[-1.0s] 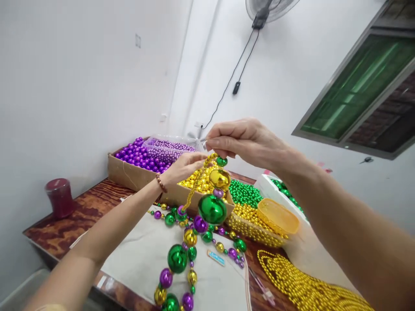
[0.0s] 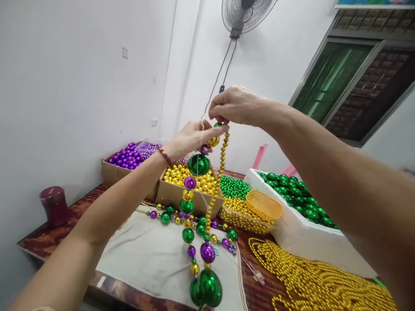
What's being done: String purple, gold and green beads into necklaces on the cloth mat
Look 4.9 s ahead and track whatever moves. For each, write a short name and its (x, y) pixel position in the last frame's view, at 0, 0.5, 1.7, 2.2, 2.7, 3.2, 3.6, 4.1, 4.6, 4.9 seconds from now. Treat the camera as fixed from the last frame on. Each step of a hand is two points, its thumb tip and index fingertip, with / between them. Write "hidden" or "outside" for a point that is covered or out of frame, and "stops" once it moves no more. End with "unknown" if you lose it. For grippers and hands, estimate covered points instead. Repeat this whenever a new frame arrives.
purple, gold and green bead necklace: (201, 212) (192, 200) (195, 220) (181, 236) (179, 243) (172, 246) stops
left hand: (232, 129)/(217, 135) (221, 110)/(213, 111) (210, 172)/(208, 171) (184, 199)/(181, 199) (186, 217)/(183, 217) (178, 225)/(175, 226) (176, 226)/(173, 227) (171, 230)/(167, 233) stops
right hand: (209, 117)/(213, 121) (207, 93)/(207, 100) (200, 162)/(205, 166) (195, 200)/(195, 206) (185, 224)/(179, 219) (176, 248)/(171, 251) (173, 239)/(172, 247) (181, 207)/(179, 210) (173, 227)/(171, 235) (175, 226)/(174, 232)

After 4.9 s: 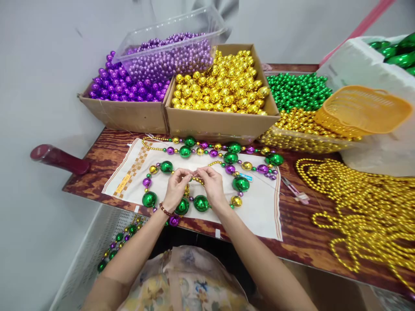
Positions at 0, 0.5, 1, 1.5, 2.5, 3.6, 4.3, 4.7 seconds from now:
left hand: (193, 175)/(190, 176) (194, 167)/(189, 168) (200, 166)/(196, 165) (200, 168)/(195, 167) (195, 162)/(194, 165) (192, 158)/(185, 160) (202, 163)/(195, 160) (201, 164)/(193, 164)
right hand: (197, 168)/(196, 173) (203, 170)/(202, 174) (199, 159)/(196, 165) (201, 165)/(201, 170) (194, 164)/(192, 167) (210, 157)/(210, 160) (208, 156)/(207, 160) (199, 149)/(194, 147)

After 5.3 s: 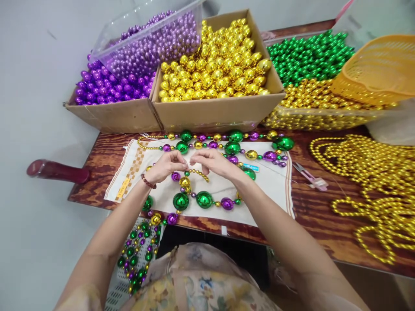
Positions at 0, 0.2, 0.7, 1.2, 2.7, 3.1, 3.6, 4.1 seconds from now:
pink-handled thread snips: (310, 177) (310, 177) (310, 177) (310, 177) (291, 166) (196, 161) (192, 159) (195, 161)
left hand: (190, 167)/(183, 164) (188, 164)/(182, 163) (184, 159)/(179, 160) (185, 157)/(178, 159) (183, 151)/(177, 155) stops
right hand: (190, 162)/(190, 167) (187, 164)/(185, 165) (198, 160)/(198, 159) (196, 152)/(201, 153) (294, 165)/(287, 166) (198, 164)/(201, 164) (192, 160)/(194, 163) (191, 163)/(192, 165)

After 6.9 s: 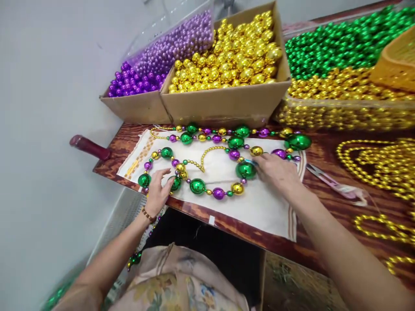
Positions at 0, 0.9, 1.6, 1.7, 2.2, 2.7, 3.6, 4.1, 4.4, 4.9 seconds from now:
purple, gold and green bead necklace: (191, 175) (189, 172) (187, 169) (187, 169) (187, 169) (187, 169) (187, 169) (186, 169) (189, 169) (189, 167)
small blue lighter: (252, 162) (199, 140) (190, 137) (189, 136) (190, 136) (191, 136) (227, 134) (252, 133) (271, 143) (202, 165)
left hand: (174, 178)/(172, 170) (181, 153)/(182, 148) (179, 146)/(182, 143) (179, 147)/(181, 144) (179, 147)/(181, 146) (179, 146)/(181, 146) (180, 149)/(181, 145) (179, 159)/(184, 151) (180, 161)/(185, 152) (182, 163)/(184, 153)
right hand: (256, 164)/(253, 163) (195, 144)/(196, 145) (185, 132)/(196, 140) (183, 132)/(195, 139) (185, 132)/(196, 138) (185, 133)/(196, 140) (189, 132)/(195, 139) (247, 134)/(250, 137) (263, 142)/(271, 145) (198, 166)/(199, 172)

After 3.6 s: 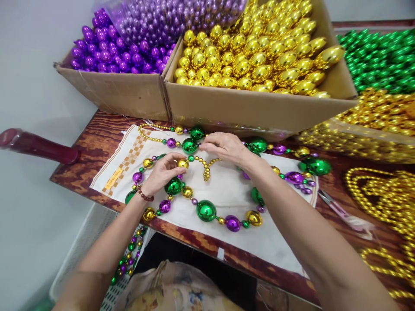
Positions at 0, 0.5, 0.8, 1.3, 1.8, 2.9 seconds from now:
purple, gold and green bead necklace: (192, 191) (194, 196) (200, 199) (201, 196) (202, 200) (201, 207)
small blue lighter: (250, 153) (282, 156) (297, 168) (224, 202) (222, 194) (267, 197)
left hand: (187, 169)/(186, 160) (187, 185)/(195, 174) (190, 191)/(199, 179) (193, 192)/(197, 179) (198, 200)/(205, 188) (183, 184)/(183, 167)
right hand: (200, 144)/(204, 151) (277, 157)/(272, 157) (289, 166)/(293, 168) (220, 205)/(217, 208) (212, 190)/(216, 201) (257, 197)/(255, 185)

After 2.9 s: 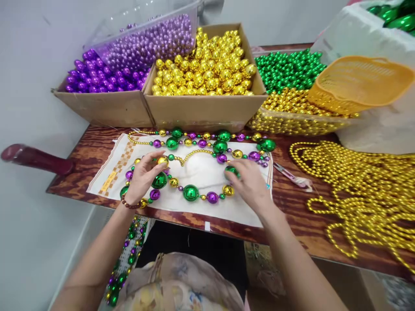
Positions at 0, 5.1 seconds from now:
purple, gold and green bead necklace: (181, 180) (188, 209)
small blue lighter: (232, 170) (252, 184)
left hand: (166, 163)/(165, 153) (83, 230)/(91, 226)

